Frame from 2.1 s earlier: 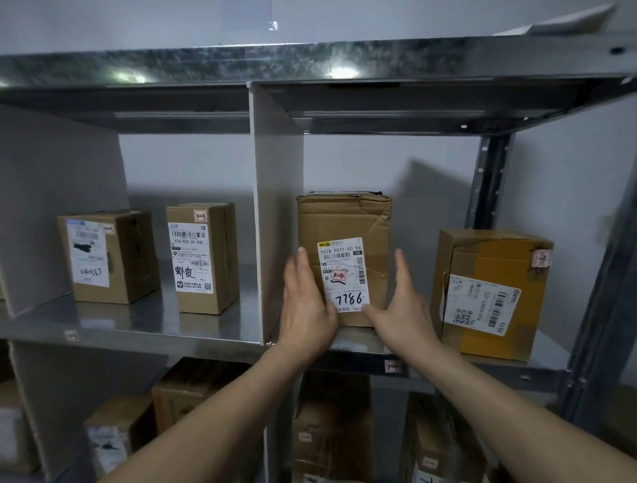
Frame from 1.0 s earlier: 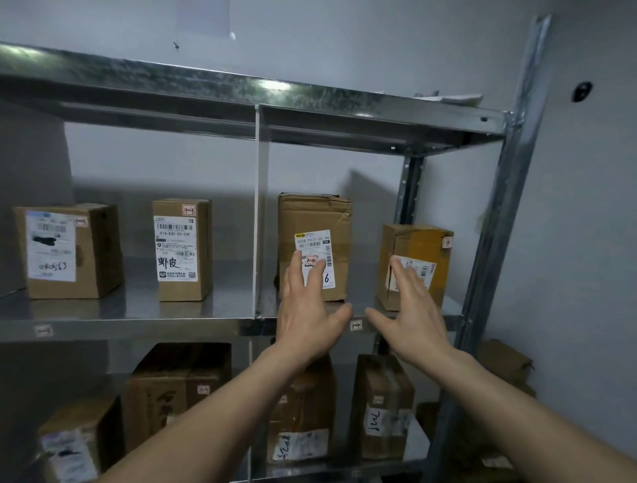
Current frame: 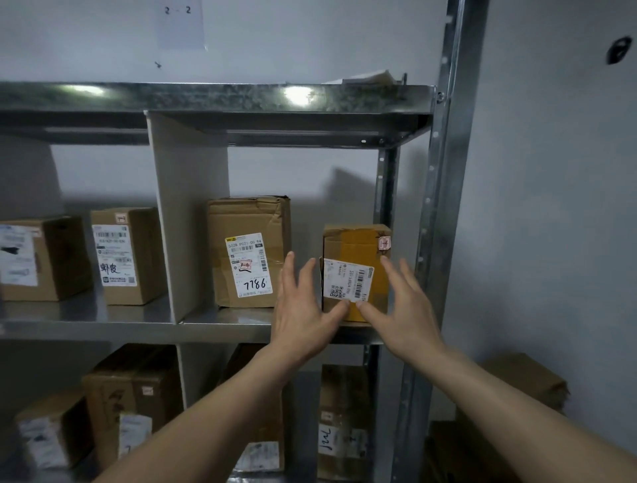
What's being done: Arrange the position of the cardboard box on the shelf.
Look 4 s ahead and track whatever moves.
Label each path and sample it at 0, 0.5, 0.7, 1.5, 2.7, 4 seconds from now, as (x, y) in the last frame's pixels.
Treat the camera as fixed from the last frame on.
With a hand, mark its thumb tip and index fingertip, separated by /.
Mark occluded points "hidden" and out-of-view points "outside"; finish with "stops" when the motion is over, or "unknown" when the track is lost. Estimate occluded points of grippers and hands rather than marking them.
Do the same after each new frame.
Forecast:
left hand: (350, 297)/(312, 253) (343, 292)/(308, 247) (348, 296)/(325, 249) (334, 283)/(325, 246) (346, 321)/(317, 271) (348, 460)/(316, 399)
right hand: (355, 299)/(381, 251) (358, 294)/(398, 252) (366, 291)/(379, 263) (366, 279)/(371, 260) (351, 334)/(378, 275) (378, 472)/(393, 407)

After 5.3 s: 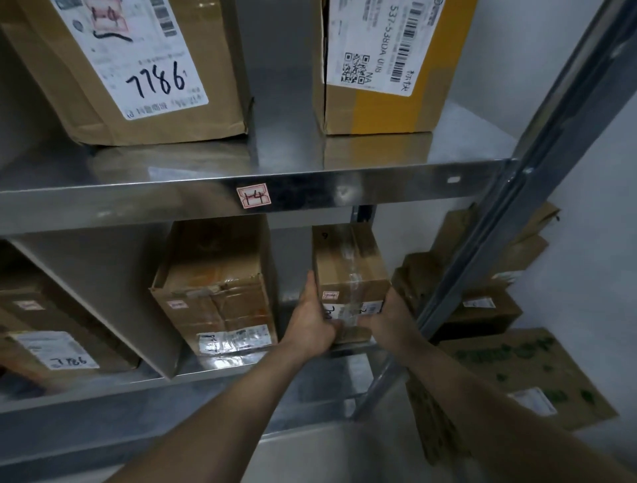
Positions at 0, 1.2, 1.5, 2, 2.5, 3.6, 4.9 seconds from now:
narrow box with clear tape and handwritten label: (350, 284) (356, 268) (354, 261) stops
worn reddish-brown taped box: (219, 289) (219, 289) (219, 289) (219, 289) (219, 289) (219, 289) (235, 276)
left hand: (343, 323)/(318, 265) (345, 289)/(317, 245) (352, 300)/(319, 251) (351, 331)/(310, 269) (351, 406)/(296, 336) (209, 378)/(164, 308) (207, 294)/(196, 269)
right hand: (349, 324)/(359, 288) (359, 277)/(371, 263) (349, 294)/(387, 257) (367, 343)/(383, 276) (370, 400)/(386, 318) (231, 375)/(282, 300) (255, 290)/(267, 259)

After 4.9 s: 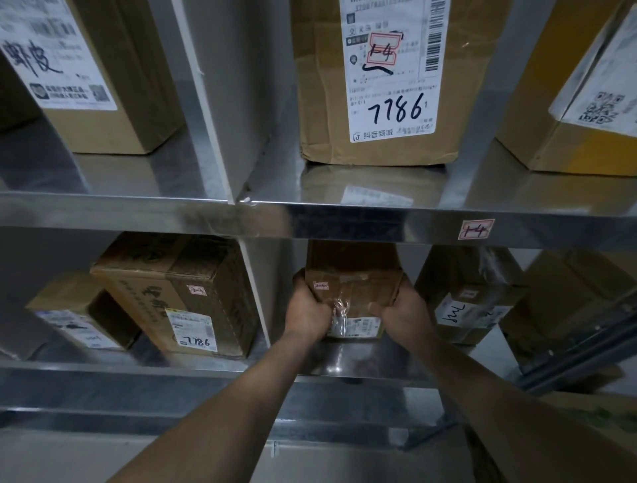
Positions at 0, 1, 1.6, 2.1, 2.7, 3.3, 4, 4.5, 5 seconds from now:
dark printed box labeled 7786: (179, 296) (179, 296) (179, 296) (179, 296) (179, 296) (179, 296) (180, 293) (195, 284) (201, 283)
left hand: (328, 302)/(316, 275) (359, 380)/(324, 310) (348, 477)/(299, 391) outside/(199, 447) (57, 469)/(44, 374) (42, 414)/(33, 322) (136, 318)/(121, 264) (156, 293)/(148, 247) (164, 285)/(149, 239)
right hand: (372, 306)/(383, 276) (372, 380)/(414, 316) outside/(429, 403) outside/(386, 448) outside/(216, 391) (118, 411)/(192, 332) (197, 319)/(224, 283) (210, 301)/(226, 280) (222, 295)/(239, 279)

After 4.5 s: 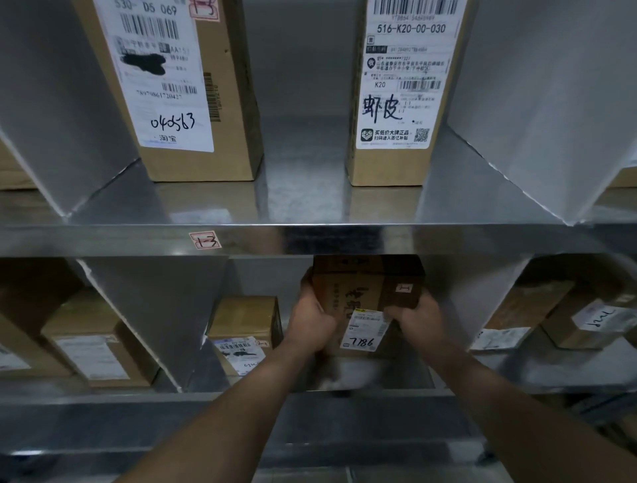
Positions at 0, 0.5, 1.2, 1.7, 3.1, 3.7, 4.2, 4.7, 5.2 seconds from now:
small box with scribbled-out label: (245, 336) (245, 336) (245, 336) (245, 336) (245, 336) (252, 330) (256, 308) (248, 309) (244, 320)
left hand: (341, 314)/(319, 270) (350, 306)/(319, 263) (331, 344)/(290, 275) (287, 392)/(260, 324) (211, 399)/(182, 320) (236, 355)/(230, 310) (238, 325)/(234, 287) (240, 342)/(215, 290) (226, 417)/(220, 342)
right hand: (383, 319)/(393, 298) (386, 313)/(396, 297) (368, 342)/(402, 304) (342, 386)/(371, 325) (256, 385)/(294, 319) (261, 353)/(275, 311) (267, 321)/(276, 286) (259, 333)/(293, 287) (255, 407)/(294, 340)

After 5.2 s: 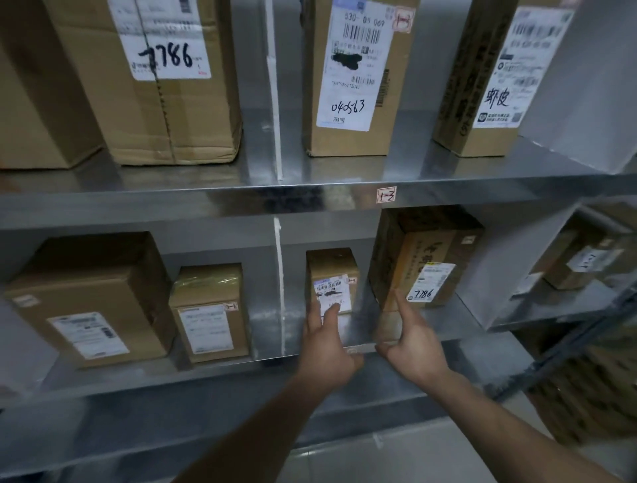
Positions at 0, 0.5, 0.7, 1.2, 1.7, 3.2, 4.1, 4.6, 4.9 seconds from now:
small box with glossy tape and white label: (210, 312) (210, 312) (210, 312) (210, 312) (210, 312) (231, 286) stops
left hand: (360, 353)/(334, 298) (340, 409)/(296, 342) (336, 430)/(282, 358) (245, 432)/(188, 366) (178, 369)/(140, 306) (206, 312)/(183, 274) (113, 403)/(91, 354) (27, 418)/outside (37, 358)/outside
right hand: (377, 343)/(397, 288) (390, 392)/(405, 328) (384, 406)/(404, 337) (282, 409)/(306, 333) (204, 356)/(249, 293) (228, 309)/(249, 278) (170, 410)/(231, 330) (104, 399)/(161, 322) (80, 351)/(133, 301)

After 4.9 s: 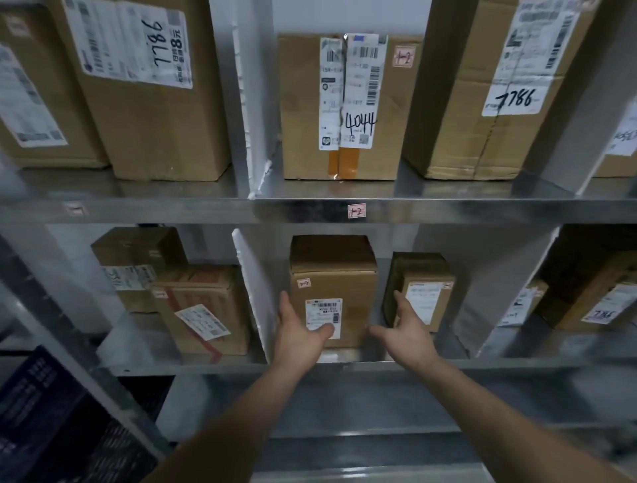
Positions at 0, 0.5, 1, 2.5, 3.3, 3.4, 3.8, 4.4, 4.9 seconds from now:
left hand: (334, 327)/(287, 290) (315, 304)/(290, 274) (314, 291)/(294, 266) (331, 338)/(317, 308) (318, 411)/(303, 371) (316, 419)/(298, 380) (264, 458)/(247, 422) (137, 368)/(123, 337) (156, 319)/(144, 288)
right hand: (368, 326)/(390, 291) (347, 302)/(356, 278) (343, 289)/(355, 268) (347, 329)/(377, 290) (344, 411)/(370, 371) (347, 417)/(370, 383) (322, 451)/(351, 401) (180, 372)/(226, 332) (201, 326)/(214, 305)

